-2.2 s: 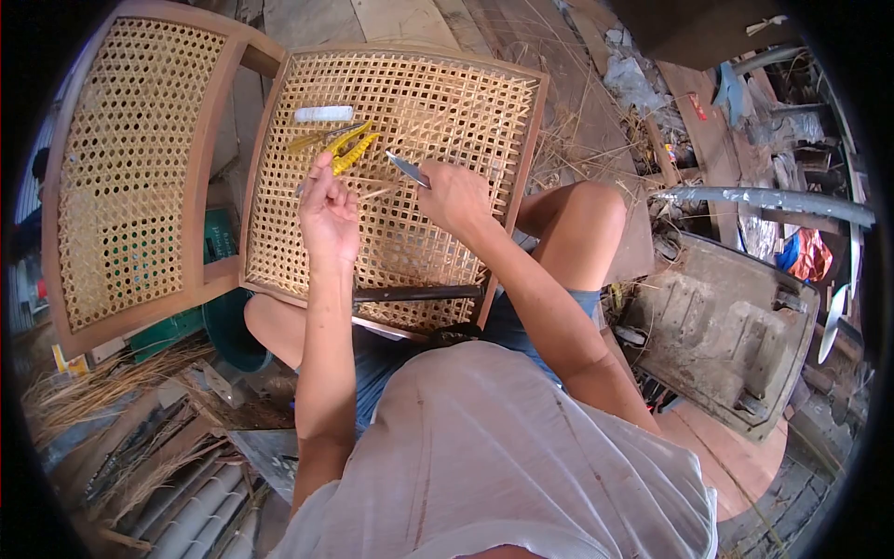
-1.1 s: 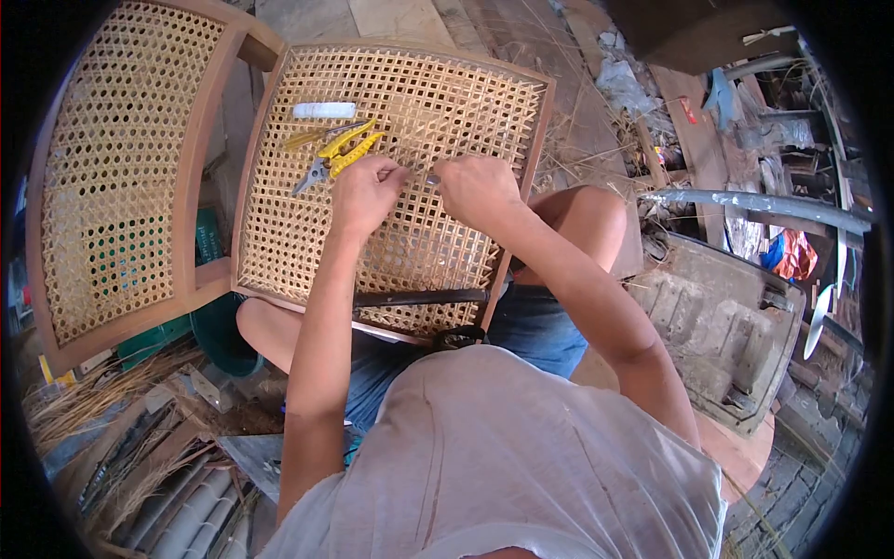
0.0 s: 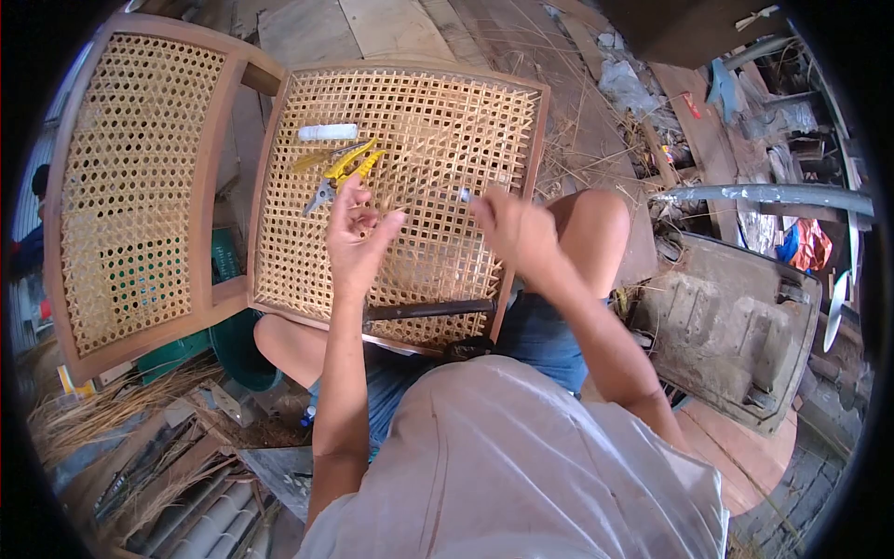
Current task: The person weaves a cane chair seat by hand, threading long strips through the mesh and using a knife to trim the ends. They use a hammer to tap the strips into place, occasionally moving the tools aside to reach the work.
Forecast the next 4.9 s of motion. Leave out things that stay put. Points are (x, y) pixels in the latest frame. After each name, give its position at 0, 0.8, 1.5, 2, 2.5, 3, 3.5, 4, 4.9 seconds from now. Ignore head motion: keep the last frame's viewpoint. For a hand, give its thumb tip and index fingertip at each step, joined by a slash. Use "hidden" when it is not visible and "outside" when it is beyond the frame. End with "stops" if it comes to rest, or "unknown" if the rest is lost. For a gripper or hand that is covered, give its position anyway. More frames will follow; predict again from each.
small knife with pale wrapped handle: (471, 198) (459, 275) (459, 275) (459, 275) (440, 244) (409, 299) (302, 265) (341, 247) (337, 254)
dark metal hammer: (426, 309) (426, 309) (426, 309) (426, 309) (426, 309) (426, 309) (420, 291) (420, 166) (394, 170)
long thin cane strip: (416, 179) (429, 182) (459, 167) (378, 184) hidden hidden hidden hidden hidden
left hand: (387, 210)/(362, 180) (406, 209)/(401, 194) (388, 211)/(380, 190) (362, 158)/(378, 166) (297, 232)/(300, 215) (402, 320)/(377, 277) (283, 265)/(278, 257) (346, 240)/(339, 233) (341, 251)/(335, 242)
right hand: (475, 203)/(494, 209) (476, 166)/(469, 158) (542, 106)/(545, 102) (463, 269)/(462, 245) (448, 261)/(444, 247) (407, 279)/(398, 296) (425, 300)/(417, 284) (398, 170)/(413, 179) (378, 176)/(374, 172)

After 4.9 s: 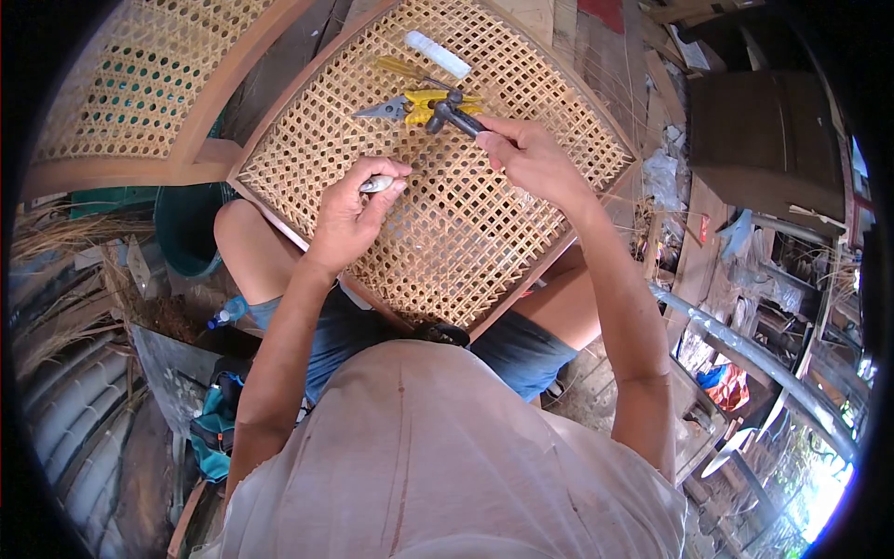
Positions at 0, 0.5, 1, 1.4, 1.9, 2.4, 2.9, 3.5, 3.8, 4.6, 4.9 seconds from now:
small knife with pale wrapped handle: (379, 183) (372, 170) (402, 180) (374, 185) (413, 264) (414, 293) (354, 245) (284, 186) (264, 174) (302, 180) (302, 173)
dark metal hammer: (492, 140) (485, 138) (513, 141) (514, 161) (479, 281) (483, 282) (512, 275) (472, 287) (435, 281) (442, 188) (393, 171)
left hand: (397, 186)/(396, 173) (392, 171)/(390, 160) (418, 187)/(420, 174) (402, 189)/(399, 173) (403, 317)/(425, 297) (391, 309)/(399, 293) (423, 320)/(435, 303) (268, 182)/(266, 177) (240, 162)/(245, 160) (293, 153)/(302, 177) (295, 140)/(302, 166)
right hand: (483, 138)/(473, 128) (472, 137)/(462, 131) (501, 133)/(489, 122) (503, 167)/(492, 159) (464, 279)/(465, 267) (464, 284)/(466, 270) (492, 259)/(490, 258) (443, 284)/(450, 266) (410, 280)/(407, 252) (417, 180)/(417, 172) (368, 164)/(366, 149)

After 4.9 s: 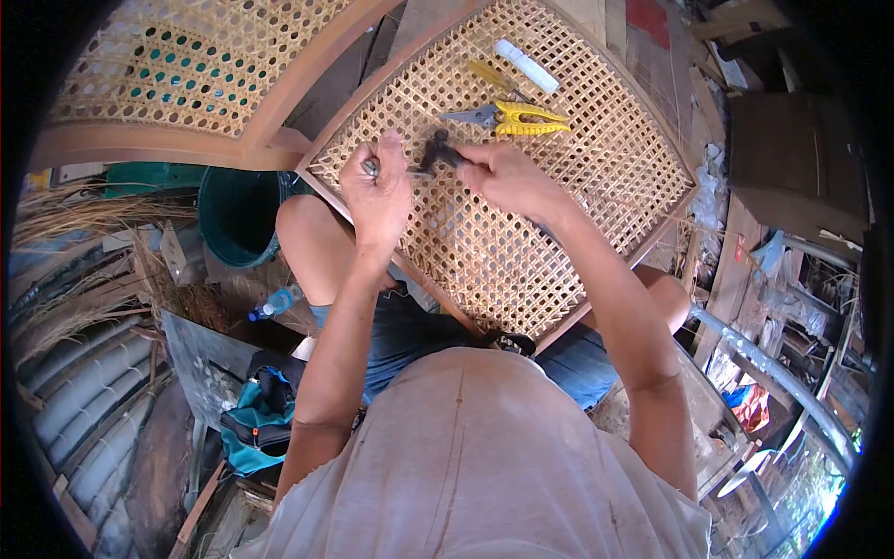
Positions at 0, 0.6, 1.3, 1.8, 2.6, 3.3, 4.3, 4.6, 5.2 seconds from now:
small knife with pale wrapped handle: (391, 170) (368, 177) (454, 258) (601, 321) (665, 342) (632, 295) (602, 202) (604, 196) (677, 216)
dark metal hammer: (483, 179) (485, 161) (543, 293) (536, 318) stops
long thin cane strip: hidden hidden hidden hidden hidden (655, 192) (595, 188) (593, 192) (661, 207)
left hand: (392, 135)/(397, 163) (363, 142)/(375, 160) (489, 305)/(472, 299) (528, 370)/(534, 341) (516, 229)/(478, 172) (652, 162)/(642, 172) (588, 185)/(573, 177) (594, 188)/(578, 176) (642, 205)/(633, 204)
right hand: (465, 169)/(458, 154) (458, 144)/(447, 124) (528, 301)/(520, 273) (609, 302)/(602, 296) (675, 329)/(674, 318) (633, 313)/(631, 283) (607, 214)/(610, 215) (616, 214)/(616, 212) (692, 232)/(691, 232)

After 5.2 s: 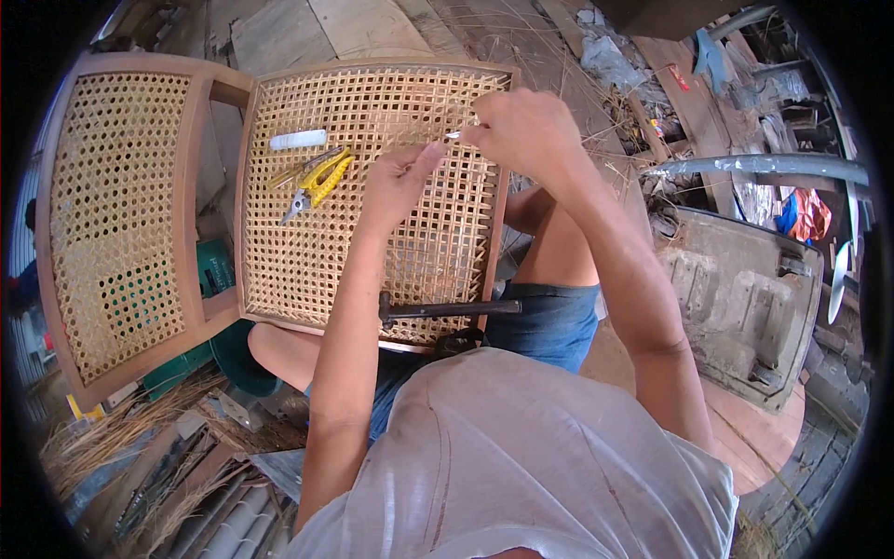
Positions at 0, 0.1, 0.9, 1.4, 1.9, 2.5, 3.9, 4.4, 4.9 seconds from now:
small knife with pale wrapped handle: (457, 136) (448, 137) (463, 144) (471, 148) (424, 162) (436, 164) (449, 161) (473, 130) (501, 97)
long thin cane strip: (446, 141) (436, 143) (419, 169) (428, 157) (400, 170) (414, 180) (426, 157) (421, 151) (464, 116)
left hand: (435, 155)/(436, 158) (427, 149)/(429, 156) (410, 171)/(404, 174) (397, 188)/(388, 156) (408, 186)/(401, 178) (405, 190)/(397, 178) (412, 159)/(403, 159) (410, 161)/(403, 166) (435, 140)/(430, 134)
right hand: (482, 133)/(494, 129) (467, 135)/(481, 132) (444, 172)/(445, 166) (467, 148)/(497, 136) (414, 167)/(421, 160) (452, 161)/(455, 154) (467, 162)/(470, 159) (453, 164)/(460, 160) (500, 90)/(527, 94)

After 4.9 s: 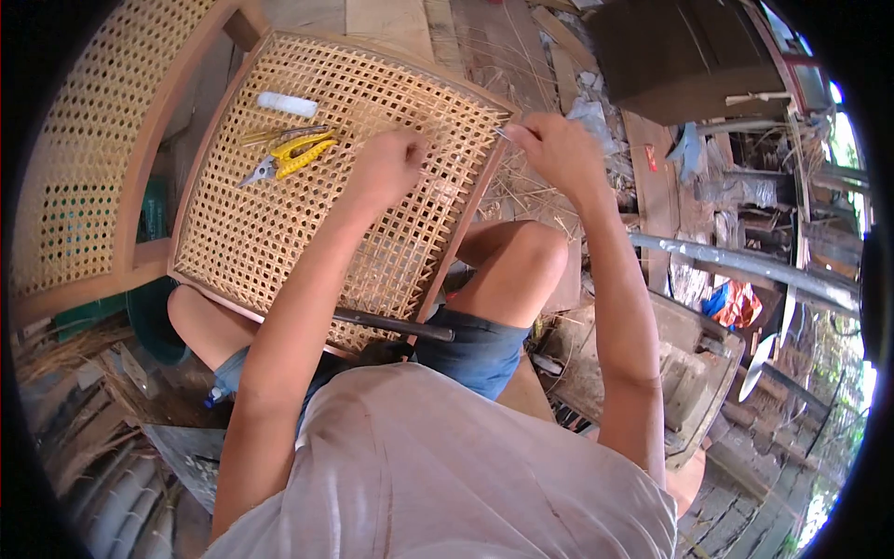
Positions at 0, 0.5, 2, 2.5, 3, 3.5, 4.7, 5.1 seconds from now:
small knife with pale wrapped handle: (504, 134) (460, 153) hidden (430, 155) (493, 135) (565, 198) (569, 208) (537, 214)
long thin cane strip: (461, 140) (426, 159) (446, 152) (417, 170) (448, 147) (514, 150) (502, 156) (499, 145)
left hand: (424, 153)/(420, 145) (411, 169)/(411, 154) (403, 182)/(416, 151) (408, 181)/(406, 171) (406, 185)/(405, 163) (181, 356)/(194, 339) (450, 165)/(446, 147) (485, 143)/(482, 151)
right hand: (508, 129)/(527, 140) (472, 172)/(484, 169) (499, 164)/(506, 161) (429, 159)/(434, 145) (516, 162)/(510, 142) (546, 205)/(557, 195) (563, 209)/(569, 210) (537, 223)/(531, 203)

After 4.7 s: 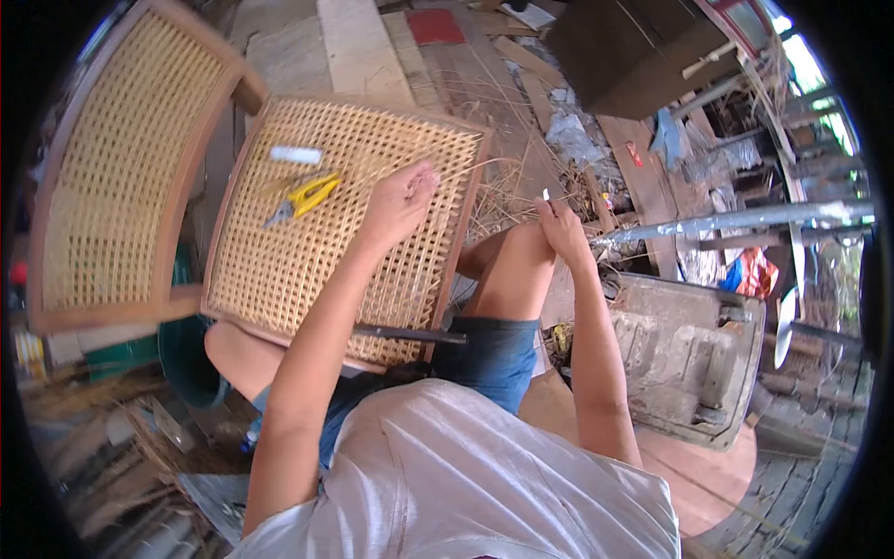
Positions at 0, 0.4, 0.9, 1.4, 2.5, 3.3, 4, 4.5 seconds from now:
small knife with pale wrapped handle: (549, 201) (518, 209) (447, 183) hidden (488, 157) (509, 140) (462, 179) hidden
long thin cane strip: (475, 164) (474, 159) (431, 178) (429, 177) (458, 170) (468, 167) (447, 168) (444, 171)
left hand: (434, 177)/(429, 167) (462, 159)/(462, 168) (422, 175)/(411, 177) (418, 175)/(406, 178) (429, 191)/(423, 184) (430, 189)/(431, 181) (429, 170)/(425, 170) (438, 177)/(430, 176)
right hand: (543, 203)/(550, 204) (519, 215)/(512, 201) (462, 183)/(465, 182) (453, 186)/(454, 184) (488, 158)/(510, 159) (515, 151)/(521, 149) (477, 178)/(478, 174) (465, 179)/(466, 171)

